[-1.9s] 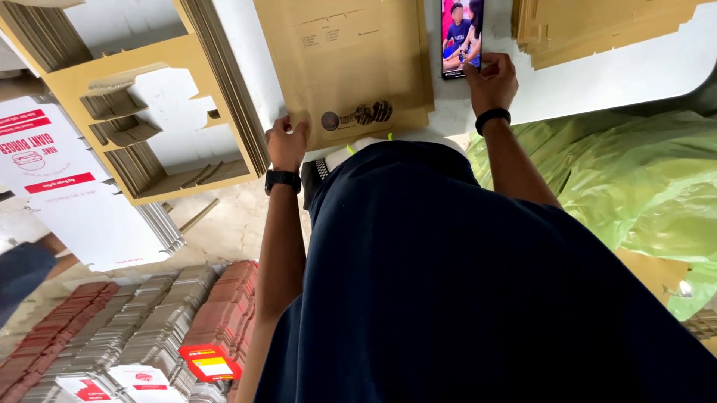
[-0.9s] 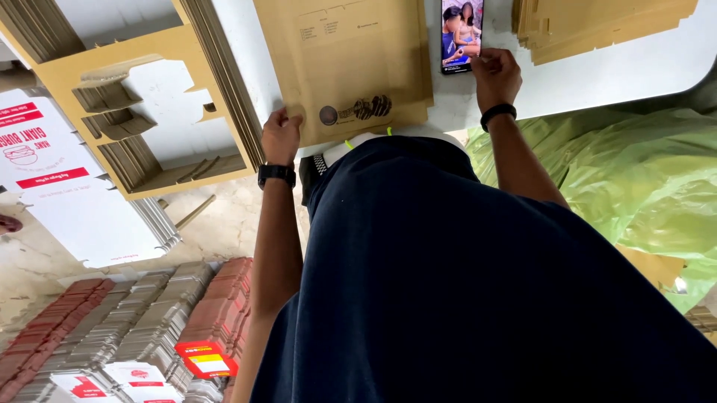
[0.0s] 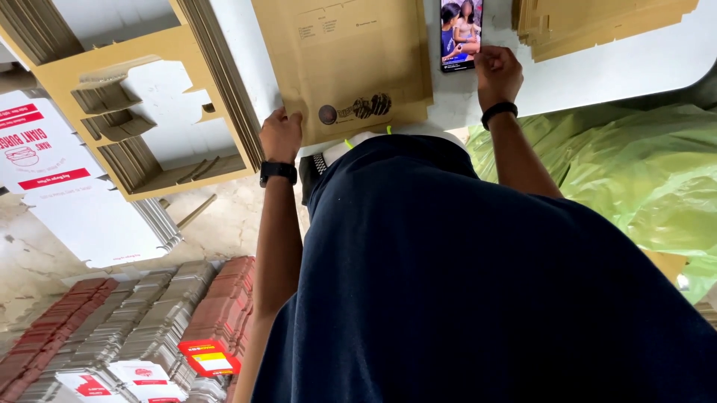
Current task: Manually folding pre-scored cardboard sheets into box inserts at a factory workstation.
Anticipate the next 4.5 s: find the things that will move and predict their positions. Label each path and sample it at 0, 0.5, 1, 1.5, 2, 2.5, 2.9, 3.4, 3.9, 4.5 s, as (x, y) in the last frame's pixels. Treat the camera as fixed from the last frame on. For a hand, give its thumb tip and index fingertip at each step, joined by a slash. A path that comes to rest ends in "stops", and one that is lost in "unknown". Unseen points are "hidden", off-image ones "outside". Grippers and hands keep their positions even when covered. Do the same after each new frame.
left hand: (296, 114)/(287, 109) (298, 114)/(293, 108) (299, 114)/(293, 109) (299, 115)/(294, 109) (298, 114)/(295, 110) (298, 115)/(291, 110) (322, 137)/(286, 108) (316, 147)/(283, 104) (314, 145)/(279, 103) (302, 128)/(285, 109)

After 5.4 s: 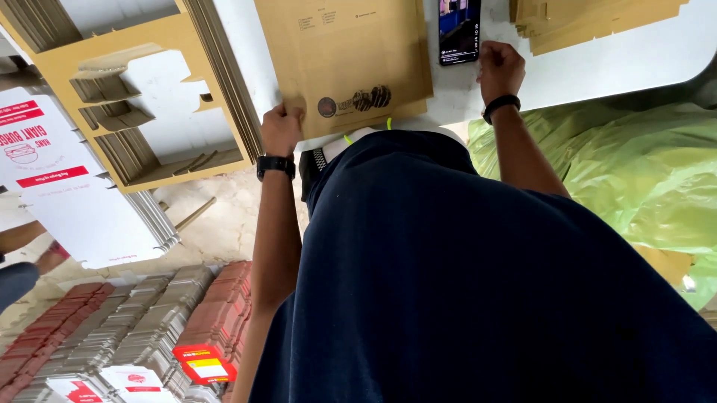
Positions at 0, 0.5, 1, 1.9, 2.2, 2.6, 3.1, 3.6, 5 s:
right hand: (484, 48)/(478, 45) (477, 49)/(479, 44) (485, 47)/(479, 45) (480, 53)/(477, 24) (472, 58)/(466, 36) (475, 55)/(480, 25) (471, 53)/(477, 28) (469, 57)/(475, 32) (469, 58)/(480, 25)

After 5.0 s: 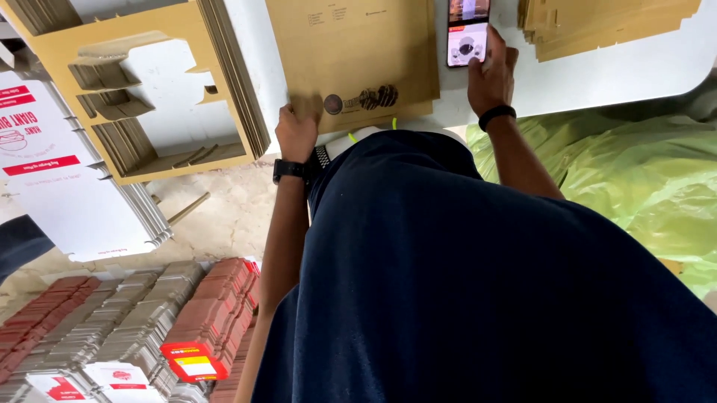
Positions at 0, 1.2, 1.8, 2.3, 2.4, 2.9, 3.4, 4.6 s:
left hand: (311, 109)/(293, 105) (319, 141)/(293, 99) (319, 127)/(302, 117) (298, 120)/(292, 112) (298, 121)/(294, 110) (297, 117)/(293, 109) (304, 105)/(302, 107) (323, 147)/(292, 105)
right hand: (477, 60)/(489, 26) (477, 73)/(473, 45) (427, 104)/(435, 85) (429, 98)/(436, 87) (431, 92)/(438, 83) (427, 94)/(435, 81) (427, 83)/(428, 81) (411, 109)/(429, 69)

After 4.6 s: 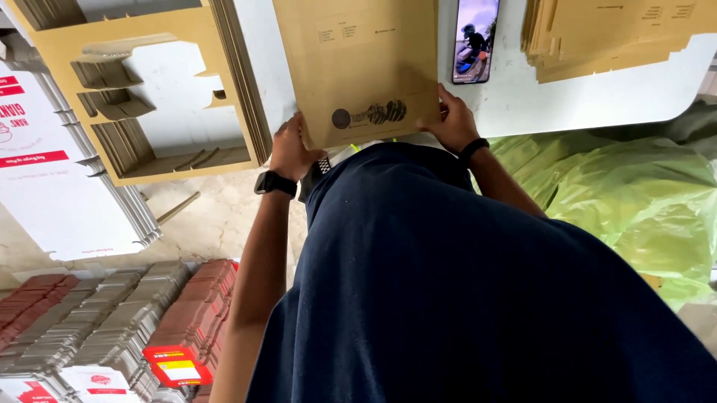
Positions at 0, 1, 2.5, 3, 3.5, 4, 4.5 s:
left hand: (327, 155)/(298, 111) (319, 152)/(302, 133) (331, 147)/(296, 113) (321, 151)/(299, 129) (322, 137)/(308, 120) (310, 112)/(306, 107) (312, 102)/(311, 95)
right hand: (416, 121)/(434, 83) (419, 135)/(437, 87) (424, 106)/(435, 85) (424, 131)/(440, 80) (412, 117)/(435, 86) (421, 107)/(435, 90) (460, 91)/(461, 62)

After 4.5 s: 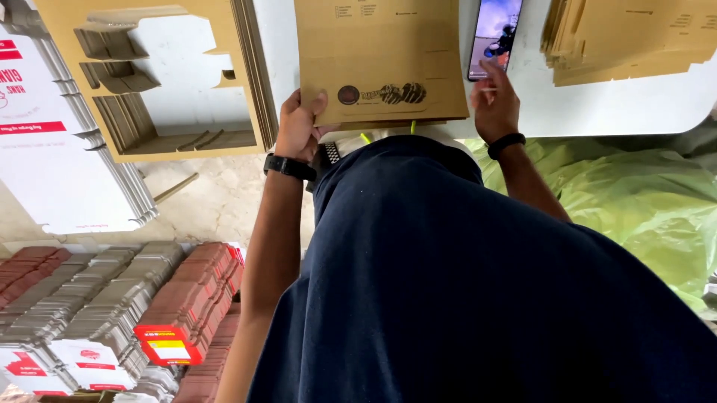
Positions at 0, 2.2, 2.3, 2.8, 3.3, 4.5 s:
stack of printed brown cardboard sheets: (381, 52) outside outside (383, 34) (393, 48) (388, 62)
left hand: (324, 92)/(324, 84) outside outside (299, 84)/(320, 82) (328, 104)/(322, 89) (338, 126)/(324, 89)

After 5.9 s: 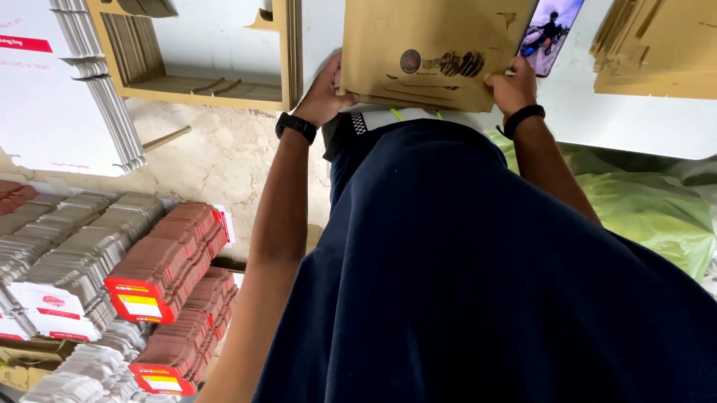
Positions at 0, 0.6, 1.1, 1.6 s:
stack of printed brown cardboard sheets: (431, 38) (445, 26) (438, 28) (437, 13)
left hand: (359, 99)/(357, 48) (357, 100)/(359, 47) (355, 96)/(348, 45) (371, 39)/(359, 33)
right hand: (487, 77)/(496, 68) (528, 44)/(540, 31) (506, 64)/(504, 41) (490, 79)/(500, 53)

